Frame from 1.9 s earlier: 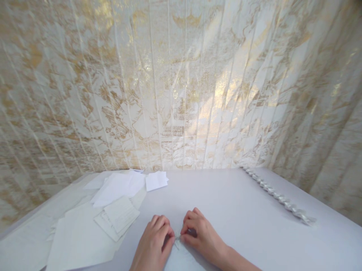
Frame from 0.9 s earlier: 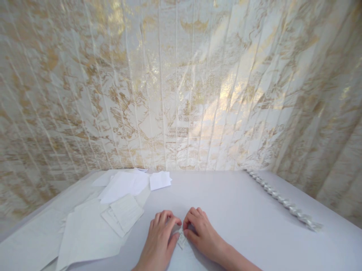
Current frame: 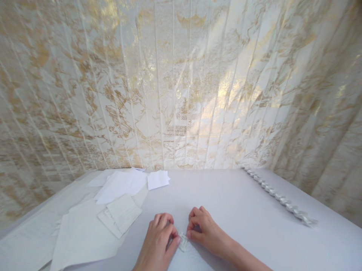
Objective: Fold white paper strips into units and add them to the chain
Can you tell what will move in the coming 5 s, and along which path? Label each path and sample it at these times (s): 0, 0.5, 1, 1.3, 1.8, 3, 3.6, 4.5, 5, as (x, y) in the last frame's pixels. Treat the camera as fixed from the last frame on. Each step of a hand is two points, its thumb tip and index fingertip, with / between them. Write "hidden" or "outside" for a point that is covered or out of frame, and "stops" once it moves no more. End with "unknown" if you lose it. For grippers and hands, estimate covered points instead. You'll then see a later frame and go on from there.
small folded white paper unit: (184, 241) (182, 241) (182, 242) (181, 234) (180, 242) (178, 237) (178, 235) (178, 227) (178, 227)
left hand: (177, 238)/(176, 243) (174, 237)/(176, 240) (174, 238)/(182, 232) (176, 233)/(175, 236) (175, 245)/(177, 246) (173, 238)/(178, 237) (173, 233)/(176, 234) (178, 225)/(179, 228) (178, 226)/(176, 232)
right hand: (189, 234)/(187, 238) (188, 236)/(188, 237) (197, 237)/(186, 230) (184, 248)/(183, 235) (187, 241)/(183, 243) (188, 237)/(180, 239) (185, 239)/(179, 238) (179, 234)/(178, 227) (177, 235)/(179, 228)

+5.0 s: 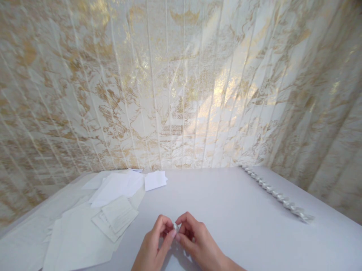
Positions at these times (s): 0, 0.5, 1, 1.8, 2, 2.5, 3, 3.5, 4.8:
small folded white paper unit: (175, 228) (176, 232) (172, 229) (177, 234) (175, 236) (181, 235) (176, 229) (177, 235) (175, 235)
left hand: (175, 227)/(172, 233) (177, 230)/(173, 234) (176, 231)/(169, 223) (182, 236)/(177, 248) (179, 236)/(171, 249) (179, 244)/(176, 240) (173, 234)/(173, 231) (174, 231)/(173, 238) (175, 227)/(171, 242)
right hand: (174, 236)/(176, 229) (181, 233)/(174, 233) (180, 230)/(175, 236) (177, 231)/(180, 238) (177, 232)/(180, 239) (178, 227)/(183, 231) (178, 233)/(177, 230) (177, 231)/(179, 237) (184, 234)/(178, 240)

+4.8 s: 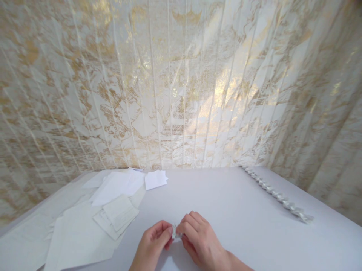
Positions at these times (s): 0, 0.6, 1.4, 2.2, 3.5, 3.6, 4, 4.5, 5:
left hand: (175, 225)/(171, 240) (177, 229)/(171, 240) (181, 235)/(176, 242) (178, 233)/(173, 235) (172, 227)/(172, 232) (176, 231)/(175, 231) (176, 233)/(175, 244) (174, 229)/(177, 234) (173, 237)/(176, 233)
right hand: (184, 233)/(178, 239) (175, 242)/(177, 242) (177, 233)/(178, 227) (180, 229)/(180, 231) (176, 238)/(180, 235) (177, 237)/(181, 238) (175, 237)/(181, 244) (182, 235)/(180, 236) (185, 229)/(178, 225)

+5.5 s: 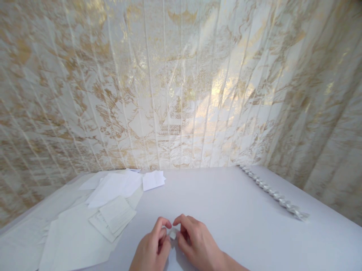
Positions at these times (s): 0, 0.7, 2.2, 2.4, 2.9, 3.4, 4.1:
small folded white paper unit: (173, 234) (172, 235) (174, 237) (174, 238) (178, 239) (197, 234) (309, 222)
left hand: (166, 235)/(170, 232) (164, 231)/(167, 227) (166, 242)/(170, 230) (167, 240)/(171, 228) (165, 233)/(168, 231) (165, 225)/(165, 225) (166, 224)/(164, 223)
right hand: (182, 235)/(172, 228) (186, 241)/(173, 226) (186, 241)/(173, 227) (185, 241)/(171, 225) (188, 233)/(180, 224) (200, 230)/(199, 236) (316, 223)/(313, 225)

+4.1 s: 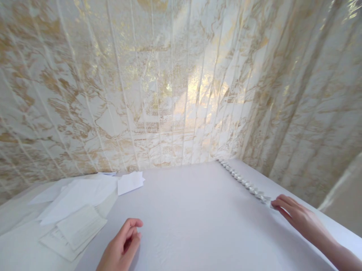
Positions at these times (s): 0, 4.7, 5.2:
right hand: (276, 205)/(274, 206) (169, 243)/(157, 234) (180, 248)/(161, 236)

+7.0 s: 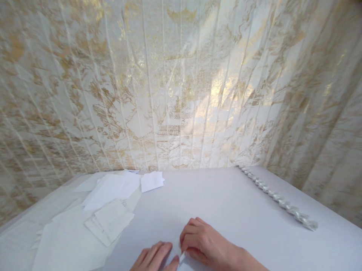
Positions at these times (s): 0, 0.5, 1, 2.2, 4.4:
small white paper slip: (180, 254) (176, 249) (176, 249) (180, 243) (176, 246)
right hand: (184, 252)/(183, 259) (182, 243)/(177, 245) (183, 240)/(177, 243) (195, 256)/(174, 238) (186, 251)/(181, 246)

